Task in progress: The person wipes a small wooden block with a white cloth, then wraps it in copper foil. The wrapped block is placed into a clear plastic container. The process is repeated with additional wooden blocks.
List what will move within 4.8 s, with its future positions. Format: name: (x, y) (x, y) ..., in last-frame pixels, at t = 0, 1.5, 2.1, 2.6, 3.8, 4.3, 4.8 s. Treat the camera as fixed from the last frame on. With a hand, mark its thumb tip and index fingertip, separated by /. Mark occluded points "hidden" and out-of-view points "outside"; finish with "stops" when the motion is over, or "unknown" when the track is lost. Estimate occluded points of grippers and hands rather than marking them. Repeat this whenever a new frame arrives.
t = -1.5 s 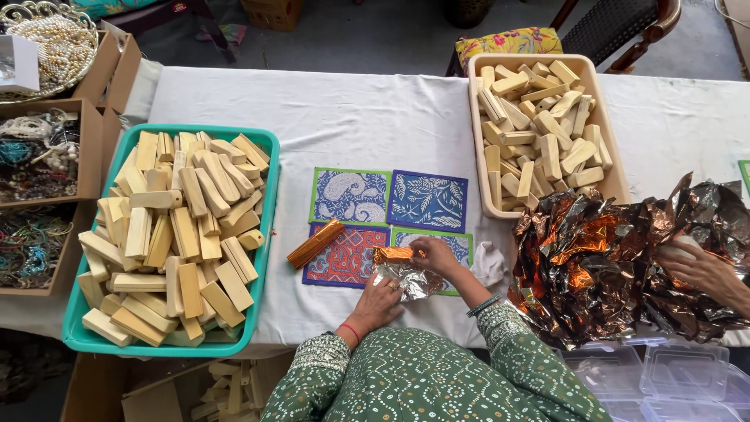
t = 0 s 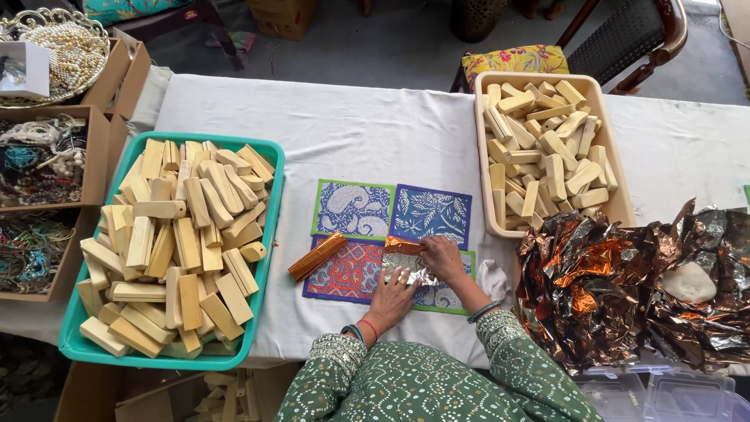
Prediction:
copper foil-wrapped block: (404, 246) (403, 276) (401, 285) (404, 294) (382, 304) (351, 315) (310, 306)
left hand: (414, 302)/(418, 279) (409, 309)/(414, 283) (399, 315)/(403, 297) (400, 317)/(399, 304) (369, 275)/(364, 276) (356, 277)/(356, 280) (343, 296)/(329, 276)
right hand: (420, 254)/(420, 242) (419, 276)/(421, 261) (415, 285)/(413, 272) (417, 294)/(412, 277) (404, 296)/(412, 270) (384, 298)/(377, 282) (361, 282)/(354, 271)

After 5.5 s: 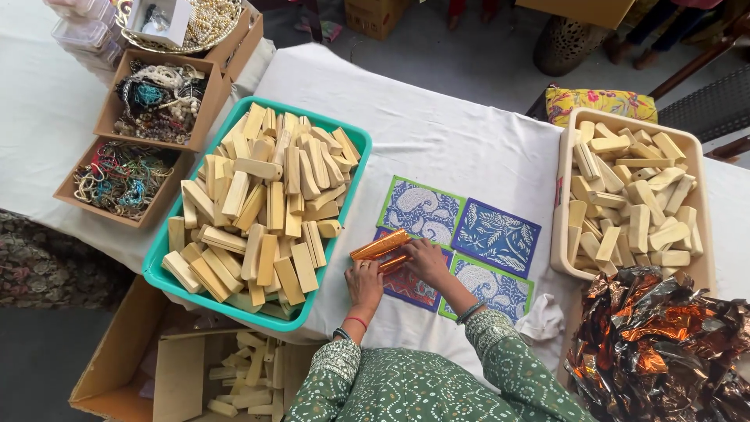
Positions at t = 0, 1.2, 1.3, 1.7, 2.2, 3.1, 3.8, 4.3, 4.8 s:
copper foil-wrapped block: (380, 246) (389, 246) (388, 244) (397, 235) (406, 247) (402, 230) (389, 239) stops
left hand: (382, 274)/(378, 265) (387, 256)/(383, 239) (384, 253)/(383, 240) (397, 247)/(389, 232) (406, 246)/(408, 234) (394, 241)/(389, 226) (382, 246)/(378, 237) (390, 249)/(385, 227) (386, 253)/(383, 240)
right hand: (405, 266)/(402, 248) (464, 324)/(473, 308) (464, 324)/(473, 308) (437, 273)/(444, 261) (423, 241)/(418, 240) (409, 231)/(405, 233) (439, 258)/(438, 254) (448, 281)/(447, 277) (457, 302)/(456, 296)

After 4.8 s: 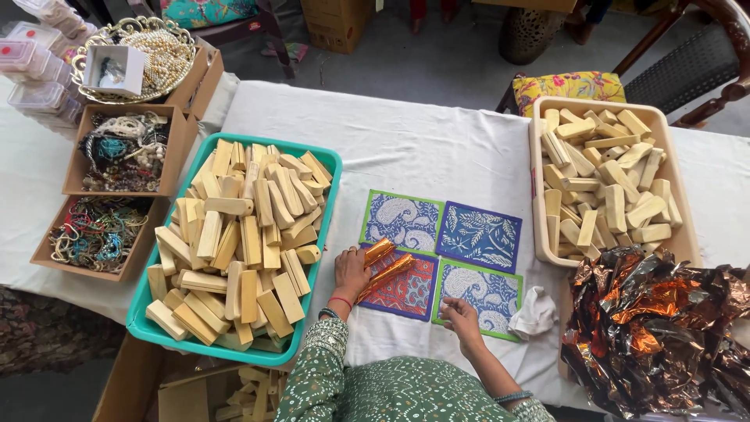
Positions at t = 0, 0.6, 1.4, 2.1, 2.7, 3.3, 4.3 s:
clear plastic container with hinged lid: hidden hidden hidden hidden outside outside (547, 299)
white cloth: (533, 314) (533, 314) (538, 308) (521, 309) (570, 329) (570, 329) hidden
left hand: (369, 268)/(363, 256) (382, 256)/(360, 236) (439, 337)/(442, 309) (351, 296)/(344, 284) (429, 322)/(429, 307) (435, 322)/(436, 309) (431, 266)/(461, 271)
right hand: (445, 306)/(444, 300) (491, 317)/(497, 306) (530, 309)/(530, 299) (511, 321)/(516, 304) outside outside (572, 355)/(578, 344)

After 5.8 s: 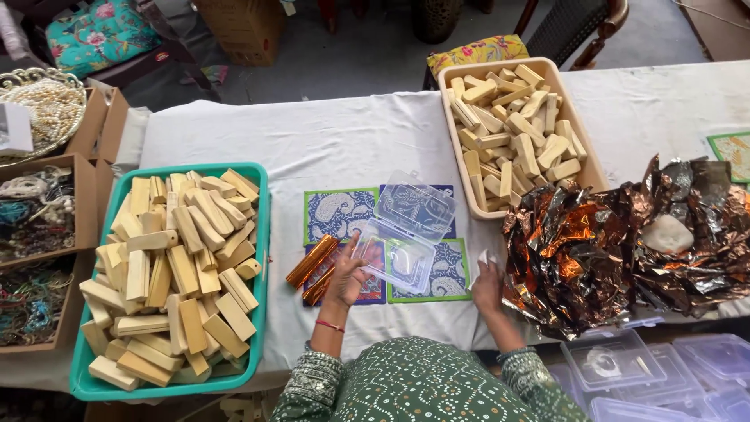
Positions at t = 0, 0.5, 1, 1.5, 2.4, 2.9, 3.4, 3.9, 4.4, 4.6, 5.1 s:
copper foil-wrapped block: (312, 260) (312, 260) (312, 260) (312, 260) (312, 260) (312, 260) (312, 260) (304, 262) (310, 266) (307, 255) (392, 232)
clear plastic container with hinged lid: (398, 249) (420, 253) (408, 251) (412, 250) (392, 228) (392, 231) (392, 229) (387, 224) stops
white cloth: (483, 264) (390, 248) (395, 268) (483, 266) stops
left hand: (365, 261)/(358, 233) (393, 276)/(385, 245) (374, 257)/(368, 240) (378, 254)/(373, 243) (314, 294)/(311, 292) (387, 282)/(383, 255) (381, 282)/(382, 261) (386, 278)/(383, 256) (380, 275)/(381, 253) (377, 278)/(383, 263) (371, 280)/(379, 252)
right hand: (479, 277)/(479, 258) (402, 255)/(398, 238) (409, 287)/(394, 281) (440, 266)/(447, 264) (417, 238)/(425, 234) (423, 242)/(430, 237) (340, 244)/(330, 234) (315, 257)/(305, 254) (317, 261)/(310, 259) (317, 256)/(311, 250) (397, 239)/(393, 226)

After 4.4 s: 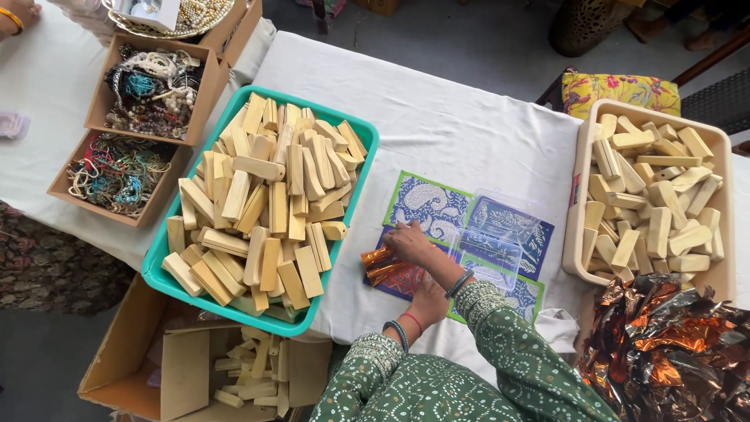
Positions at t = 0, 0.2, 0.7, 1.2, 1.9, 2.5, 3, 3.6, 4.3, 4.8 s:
copper foil-wrapped block: (390, 271) (390, 271) (390, 271) (390, 271) (390, 271) (390, 271) (393, 267) (471, 260) (474, 260) (481, 267)
copper foil-wrapped block: (384, 253) (390, 245) (476, 256) (474, 249) (480, 247) stops
left hand: (452, 295)/(462, 274) (445, 294)/(456, 283) (441, 295)/(460, 272) (439, 294)/(460, 271) (441, 300)/(460, 273) (439, 298)/(456, 274) (447, 292)/(465, 272) (443, 294)/(462, 273) (440, 296)/(461, 274) (458, 290)/(457, 256)
right hand: (394, 252)/(388, 247) (399, 250)/(397, 242) (479, 265)/(480, 250) (476, 258)/(477, 244) (479, 264)/(478, 257) (456, 259)/(455, 254) (405, 261)/(401, 259) (479, 269)/(479, 259) (483, 267)/(476, 257) (512, 275)/(509, 259)

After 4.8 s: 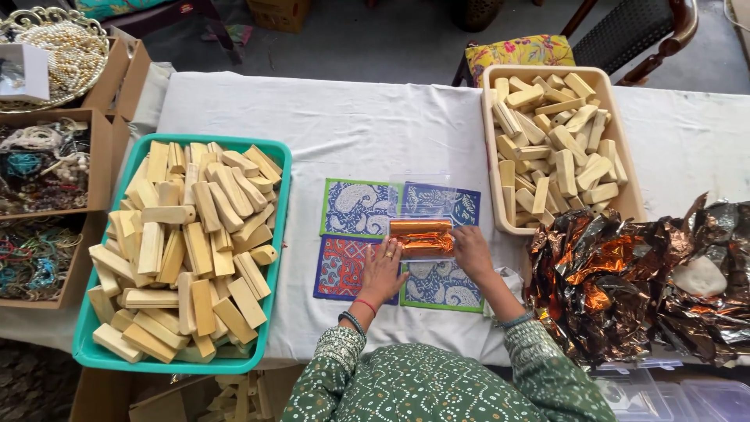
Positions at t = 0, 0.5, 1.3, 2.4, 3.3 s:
left hand: (408, 274)/(399, 242) (405, 271)/(400, 244) (401, 274)/(395, 245) (396, 280)/(400, 256) (385, 258)/(376, 239)
right hand: (453, 245)/(445, 230) (451, 258)/(449, 256) (453, 258)/(450, 252) (457, 243)/(448, 232) (443, 267)/(442, 246)

